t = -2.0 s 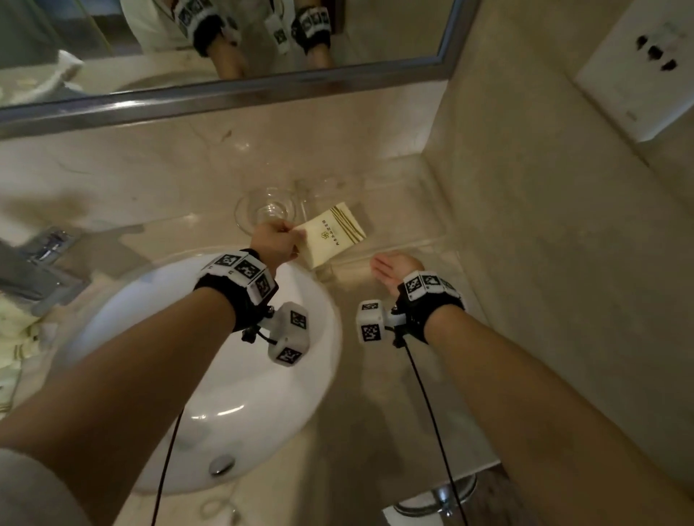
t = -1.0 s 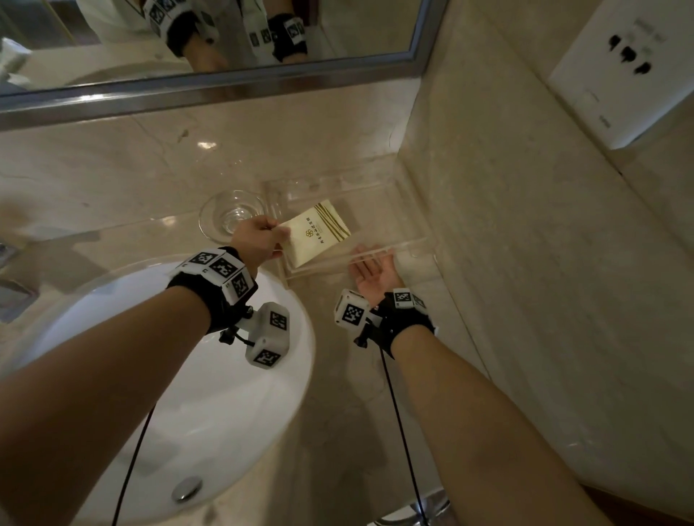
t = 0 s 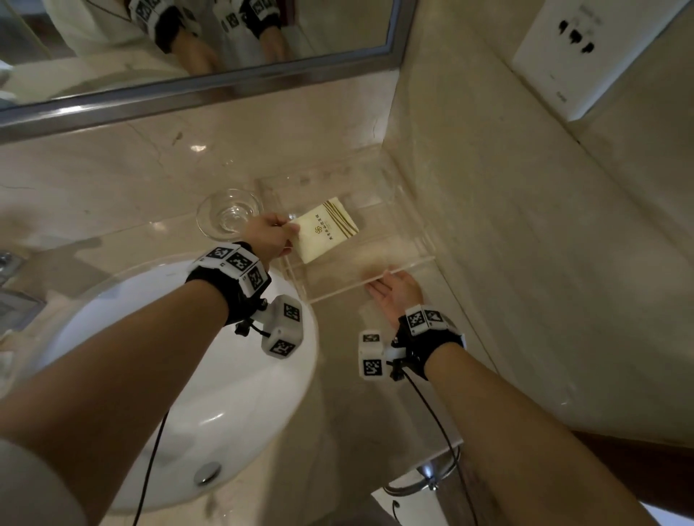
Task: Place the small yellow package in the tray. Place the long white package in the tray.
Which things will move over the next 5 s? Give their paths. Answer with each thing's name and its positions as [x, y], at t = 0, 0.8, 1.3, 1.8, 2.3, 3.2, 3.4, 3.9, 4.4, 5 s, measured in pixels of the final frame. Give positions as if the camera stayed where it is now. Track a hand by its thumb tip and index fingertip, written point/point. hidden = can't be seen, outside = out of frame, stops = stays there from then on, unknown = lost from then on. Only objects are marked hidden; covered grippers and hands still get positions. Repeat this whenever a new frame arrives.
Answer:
clear plastic tray: [356, 247] [376, 288] [366, 267] stops
small yellow packet: [325, 229] [324, 240] [317, 235] [323, 248] [334, 270] [325, 261] stops
left hand: [296, 226]/[293, 224] [292, 239]/[288, 236] [285, 233]/[283, 230] [290, 244]/[289, 243] [304, 267]/[303, 267] [256, 260]/[260, 263] [247, 256]/[251, 261] [35, 320]/[37, 334] outside outside
right hand: [380, 274]/[381, 266] [407, 327]/[404, 323] [396, 308]/[388, 306] [401, 302]/[402, 312] [349, 278]/[346, 272] [338, 256]/[344, 272] [343, 263]/[349, 273] [173, 270]/[166, 283] outside outside

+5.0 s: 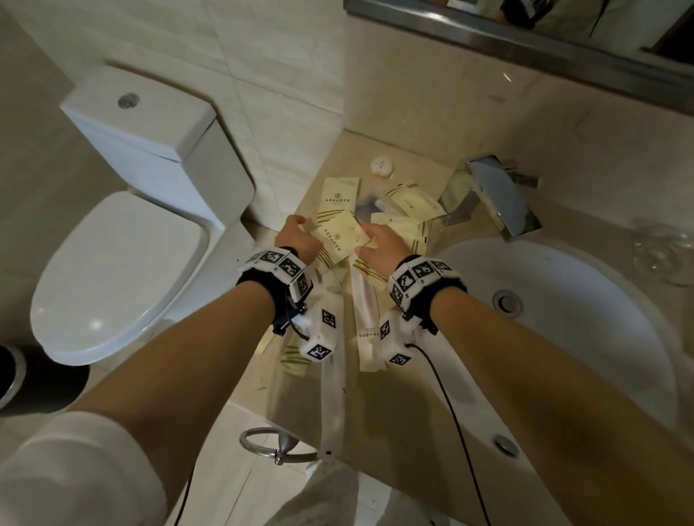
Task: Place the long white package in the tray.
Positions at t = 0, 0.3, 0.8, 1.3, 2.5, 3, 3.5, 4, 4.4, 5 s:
small yellow packet: [340, 235] [347, 225] [508, 193] outside outside outside outside stops
small yellow packet: [402, 230] [402, 230] [402, 230] [402, 230] [402, 230] [402, 230] [402, 230] [402, 230] [389, 228] [412, 188]
left hand: [319, 243]/[304, 221] [325, 221]/[317, 208] [480, 185]/[477, 181] outside outside outside outside [381, 195]/[387, 200] [343, 225]/[348, 221] [404, 179]/[402, 179]
right hand: [356, 247]/[360, 229] [360, 225]/[365, 223] [542, 203]/[532, 199] outside outside outside outside [437, 205]/[434, 208] [397, 253]/[405, 224] [416, 194]/[418, 183]

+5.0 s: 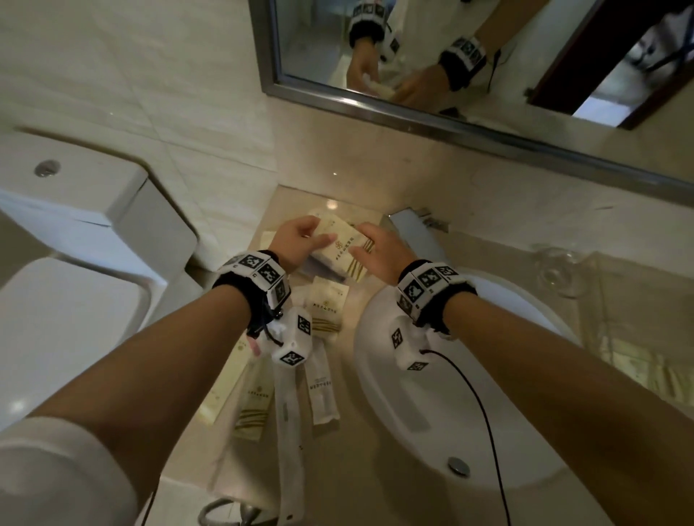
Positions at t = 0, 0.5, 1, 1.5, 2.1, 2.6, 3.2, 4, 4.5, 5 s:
small yellow packet: [343, 245] [515, 256] [676, 369] [652, 380] [638, 364] [636, 360] stops
small yellow packet: [326, 305] [326, 305] [326, 305] [326, 305] [326, 305] [326, 305] [326, 305] [328, 332] [381, 324] [585, 361]
left hand: [335, 237]/[333, 238] [496, 242]/[489, 247] [651, 352]/[639, 359] [623, 335]/[619, 334] [607, 328]/[606, 327] [556, 263]/[564, 267] [256, 251]/[254, 256] [298, 257]/[299, 257] [395, 296]/[398, 300] [578, 363]/[585, 364]
right hand: [347, 249]/[349, 238] [513, 261]/[526, 246] [682, 384]/[673, 368] [671, 386]/[660, 385] [670, 371]/[672, 380] [643, 290]/[629, 287] [319, 285]/[327, 268] [331, 330]/[342, 317] [409, 326]/[396, 313] [625, 378]/[608, 364]

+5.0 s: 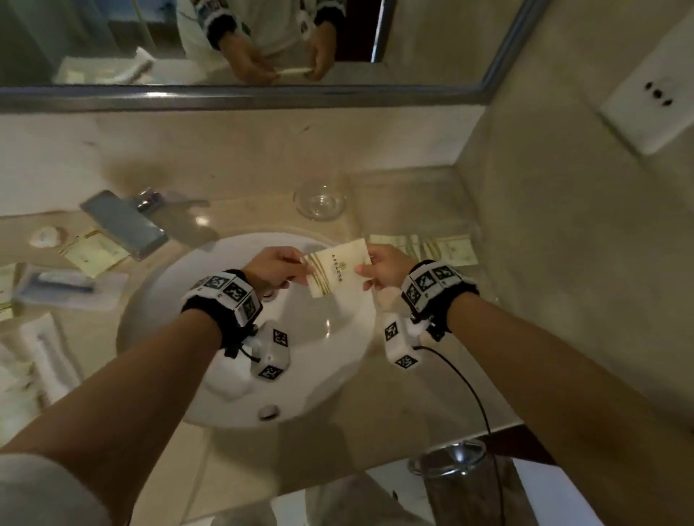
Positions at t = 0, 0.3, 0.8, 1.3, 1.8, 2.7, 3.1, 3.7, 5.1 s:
small yellow packet: [338, 268] [438, 268] [453, 254] [451, 250] stops
small yellow packet: [5, 291] [5, 291] [5, 291] [5, 291] [5, 291] [5, 291] [5, 291] outside [320, 233]
left hand: [311, 272]/[309, 270] [411, 267]/[415, 262] [430, 258]/[428, 259] [437, 257]/[434, 254] [405, 248]/[407, 255] [242, 201]/[251, 205] outside outside [293, 223]/[298, 218]
right hand: [356, 268]/[349, 262] [454, 274]/[463, 274] [472, 263]/[479, 254] [463, 253]/[460, 252] [426, 252]/[419, 253] [278, 206]/[280, 211] [30, 287]/[44, 291] outside [342, 224]/[335, 214]

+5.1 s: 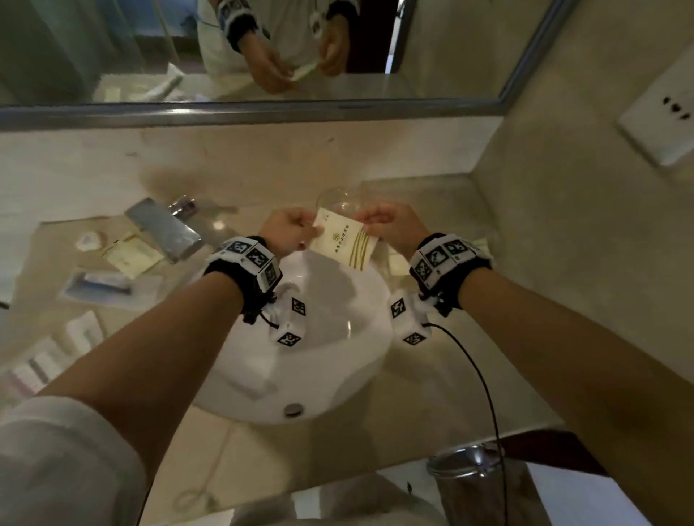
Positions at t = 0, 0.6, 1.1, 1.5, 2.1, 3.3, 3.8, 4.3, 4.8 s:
small yellow packet: [345, 239] [440, 273] [412, 256] stops
small yellow packet: [133, 255] [133, 255] [133, 255] [133, 255] hidden [121, 250] [109, 265] [98, 244] [279, 216]
left hand: [321, 230]/[325, 225] [401, 245]/[400, 247] [375, 237]/[375, 238] [358, 232]/[360, 233] [133, 230]/[130, 232] [10, 337]/[13, 332] [30, 323]/[29, 319] [56, 238]/[59, 237] [260, 209]/[252, 206]
right hand: [367, 230]/[360, 221] [458, 279]/[464, 276] [432, 264]/[435, 259] [432, 260]/[435, 267] [227, 207]/[230, 209] [115, 282]/[138, 262] [126, 272]/[132, 264] [111, 223]/[112, 226] [304, 192]/[290, 196]

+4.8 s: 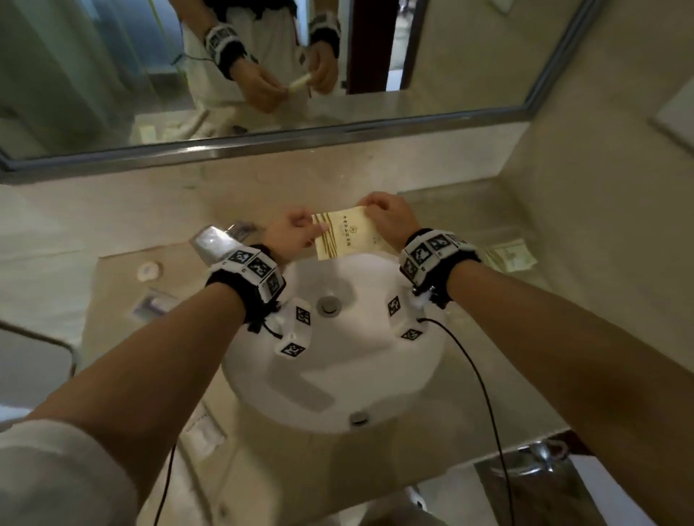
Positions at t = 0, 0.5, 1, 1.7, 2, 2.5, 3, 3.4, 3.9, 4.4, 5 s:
small yellow packet: [344, 232] [498, 257] [517, 261] [513, 257] [511, 255] [520, 253] [521, 254] [521, 254] [517, 255] [521, 254] [525, 248]
left hand: [326, 227]/[322, 225] [477, 247]/[477, 245] [456, 254]/[456, 257] [470, 261]/[464, 259] [474, 271]/[462, 265] [480, 274]/[461, 263] [449, 262]/[442, 259] [458, 266]/[453, 259] [493, 267]/[479, 254] [500, 270]/[485, 258] [508, 276]/[515, 279]
right hand: [367, 208]/[356, 213] [503, 247]/[508, 238] [534, 258]/[538, 256] [501, 272]/[495, 257] [518, 275]/[494, 260] [507, 264]/[496, 257] [486, 284]/[462, 254] [484, 278]/[466, 258] [517, 283]/[489, 262] [523, 270]/[511, 261] [524, 280]/[512, 282]

